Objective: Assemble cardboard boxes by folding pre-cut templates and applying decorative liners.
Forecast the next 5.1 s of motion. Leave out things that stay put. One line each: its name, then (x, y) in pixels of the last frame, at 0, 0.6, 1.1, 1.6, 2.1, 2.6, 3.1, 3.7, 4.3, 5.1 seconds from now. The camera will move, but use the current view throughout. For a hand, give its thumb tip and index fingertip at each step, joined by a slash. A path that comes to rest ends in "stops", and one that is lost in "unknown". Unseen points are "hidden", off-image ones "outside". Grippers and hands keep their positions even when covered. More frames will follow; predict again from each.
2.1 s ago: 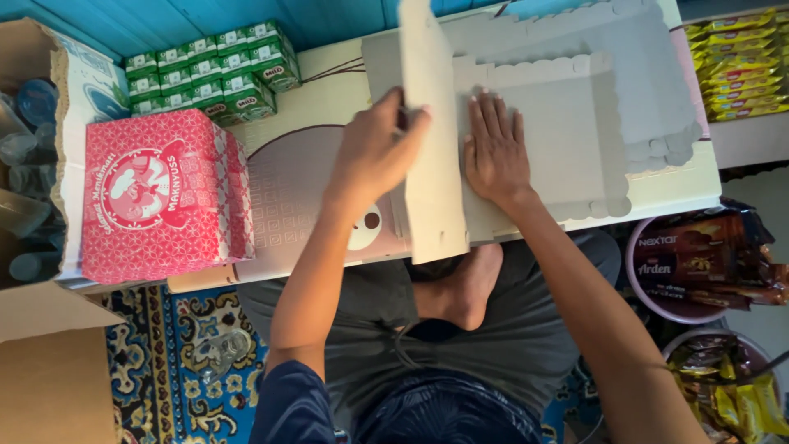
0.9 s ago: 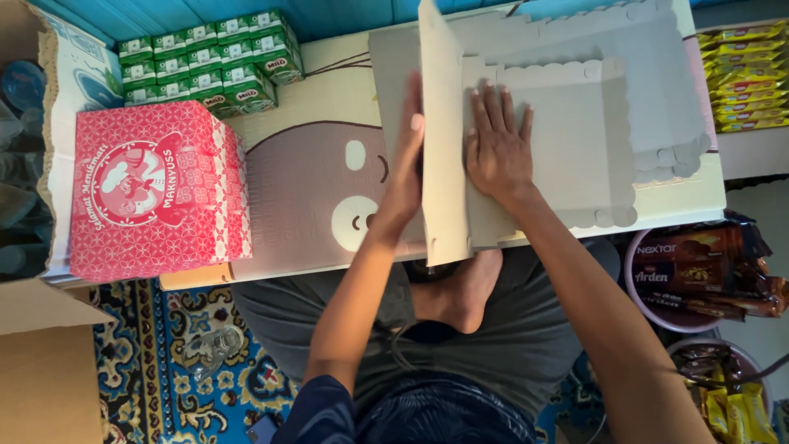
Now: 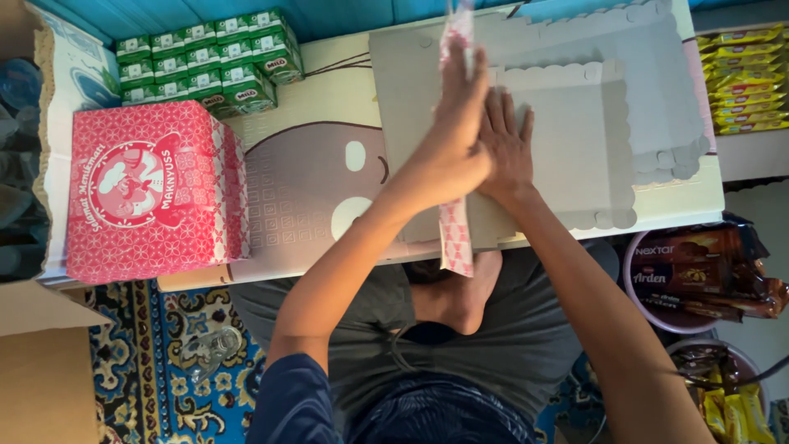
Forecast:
left hand: (477, 139)/(481, 44) (530, 129)/(539, 22) (400, 173)/(367, 82) (448, 187)/(426, 79) (445, 175)/(412, 101) (409, 215)/(396, 148) (502, 202)/(493, 135) (432, 211)/(425, 153) (368, 166)/(353, 125) (373, 199)/(326, 129)
right hand: (458, 146)/(472, 93) (453, 156)/(477, 90) (485, 134)/(492, 96) (473, 167)/(476, 127) (472, 165)/(476, 125) (475, 188)/(474, 150) (477, 186)/(480, 149) (475, 190)/(475, 151) (469, 158)/(473, 127) (459, 136)/(455, 101)

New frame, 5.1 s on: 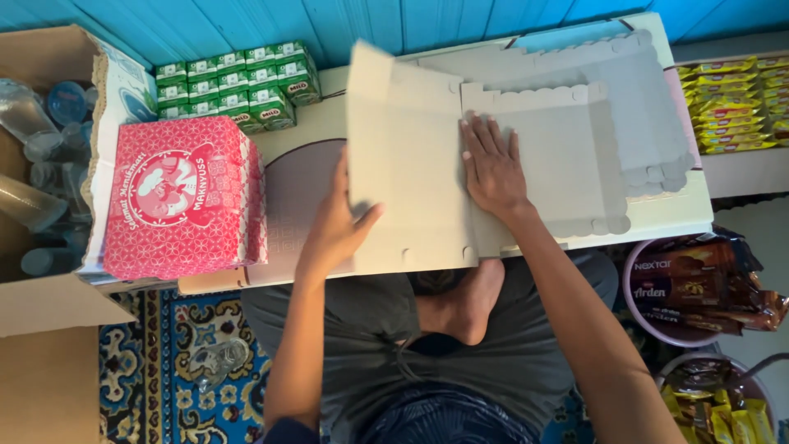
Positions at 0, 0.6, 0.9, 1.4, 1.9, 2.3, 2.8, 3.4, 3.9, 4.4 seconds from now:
pink printed cardboard box template: (491, 170) (491, 171) (490, 167) (487, 166) (475, 163) (471, 162) (485, 167) (490, 167) (495, 155) (496, 148)
left hand: (389, 207)/(347, 145) (460, 155)/(454, 118) (460, 148)/(456, 112) (460, 150)/(454, 114) (460, 151)/(454, 114) (462, 151)/(457, 114) (459, 151)/(456, 116) (458, 149)/(457, 115) (460, 157)/(449, 128) (431, 149)/(412, 115)
right hand: (465, 154)/(461, 124) (575, 156)/(598, 122) (615, 170)/(622, 163) (619, 151)/(634, 134) (509, 148)/(512, 115) (512, 138)/(515, 111) (694, 171)/(616, 160) (514, 231)/(532, 211) (547, 196)/(567, 186) (557, 170)/(582, 147)

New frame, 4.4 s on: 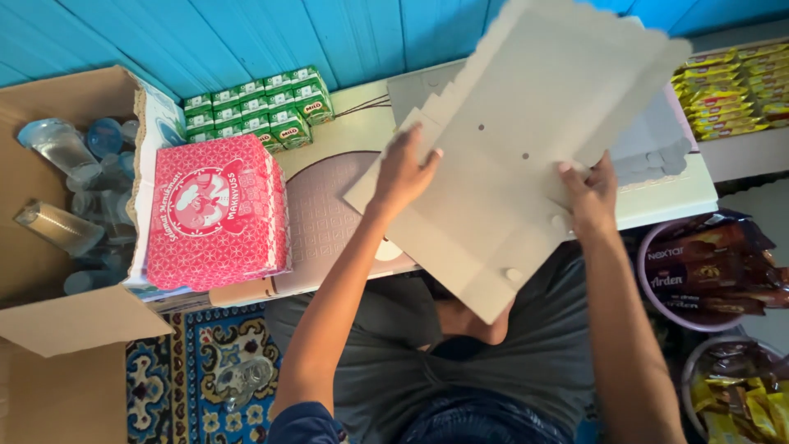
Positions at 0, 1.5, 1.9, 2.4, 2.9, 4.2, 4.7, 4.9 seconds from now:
pink printed cardboard box template: (501, 146) (447, 134) (448, 140) (460, 169) (458, 178) (450, 172) stops
left hand: (439, 152)/(419, 124) (398, 144)/(391, 137) (395, 147)/(391, 141) (398, 136)/(397, 133) (395, 142)/(395, 139) (398, 146)/(398, 140) stops
right hand: (559, 161)/(581, 138) (486, 124)/(493, 104) (490, 126)/(494, 104) (486, 125)/(484, 113) (488, 132)/(493, 101) (512, 137)/(484, 138) (513, 139)/(474, 137) (495, 159)/(468, 157)

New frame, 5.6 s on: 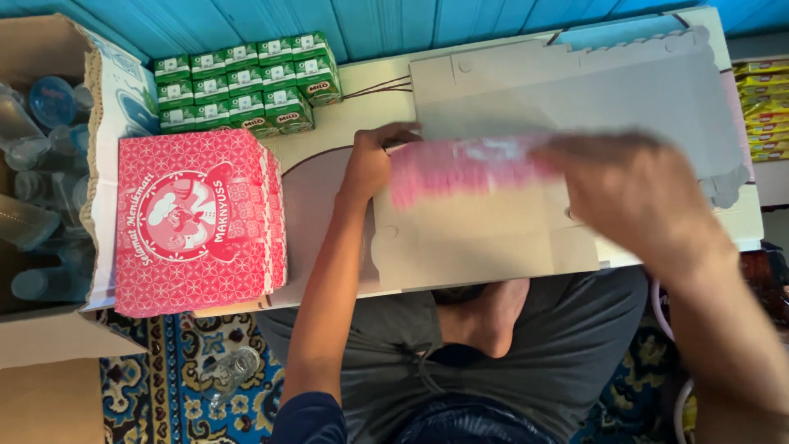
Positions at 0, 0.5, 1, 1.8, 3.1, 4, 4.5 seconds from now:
pink printed cardboard box template: (483, 179) (478, 149) (480, 199) (521, 163) (521, 170) (526, 185) (496, 210)
left hand: (421, 152)/(420, 130) (418, 144)/(389, 97) (427, 158)/(420, 115) (416, 135)/(408, 101) (405, 124)/(398, 122) (423, 211)/(408, 193) (405, 278)/(395, 263)
right hand: (588, 150)/(528, 152) (545, 59)/(515, 56) (558, 226)/(514, 224) (643, 50)/(661, 17) (617, 312)/(623, 340) (600, 284)/(609, 268) (592, 291)/(607, 267)

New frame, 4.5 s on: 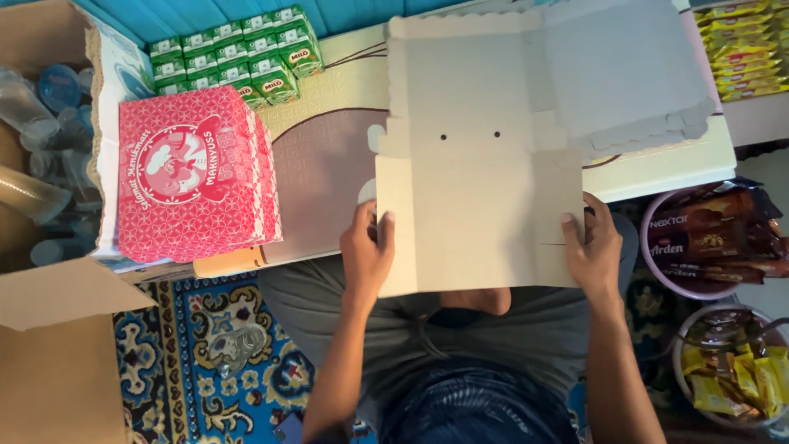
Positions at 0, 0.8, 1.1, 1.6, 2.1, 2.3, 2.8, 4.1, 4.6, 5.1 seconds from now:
pink printed cardboard box template: (471, 148) (470, 86) (447, 99) (436, 108) (432, 115) (432, 115) (433, 112) (444, 110) stops
left hand: (389, 216)/(380, 206) (364, 208)/(351, 192) (374, 185)/(366, 175) (369, 178)/(357, 165) (353, 243)/(339, 228) (379, 265)/(351, 247) (407, 256)/(378, 236) (434, 243)/(404, 220) (432, 244)/(400, 219) (429, 232)/(401, 208)
right hand: (570, 219)/(583, 196) (618, 147)/(653, 115) (562, 141)/(580, 115) (544, 148)/(560, 125) (517, 210)/(518, 216) (464, 240)/(465, 231) (418, 246)/(416, 228) (570, 207)/(578, 195) (524, 235)/(551, 205) (526, 206)/(549, 179)

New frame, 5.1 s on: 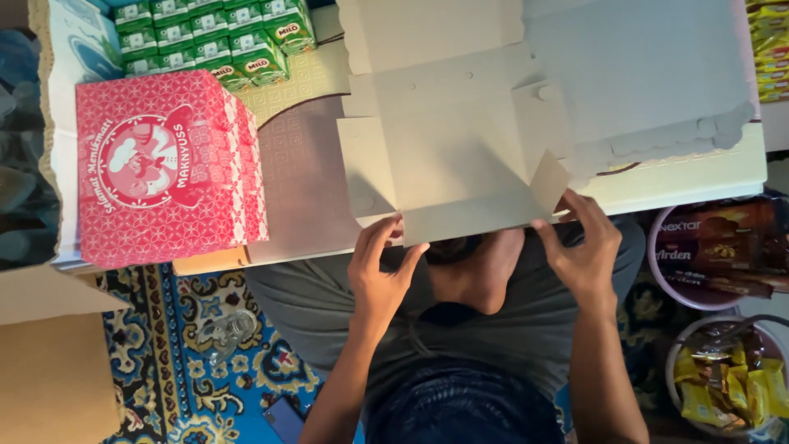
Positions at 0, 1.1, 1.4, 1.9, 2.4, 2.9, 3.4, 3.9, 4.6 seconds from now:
pink printed cardboard box template: (446, 104) (436, 98) (433, 99) (429, 98) (431, 99) (423, 97) stops
left hand: (426, 244)/(396, 217) (398, 215)/(383, 194) (397, 215)/(382, 194) (398, 214)/(373, 191) (399, 212)/(355, 185) (352, 218)/(325, 198) (362, 203)/(351, 180) (370, 203)/(365, 173) (377, 203)/(368, 170)
right hand: (533, 219)/(561, 190) (534, 186)/(547, 159) (532, 185)/(549, 155) (480, 181)/(486, 164) (396, 189)/(399, 188) (403, 187)/(404, 188) stops

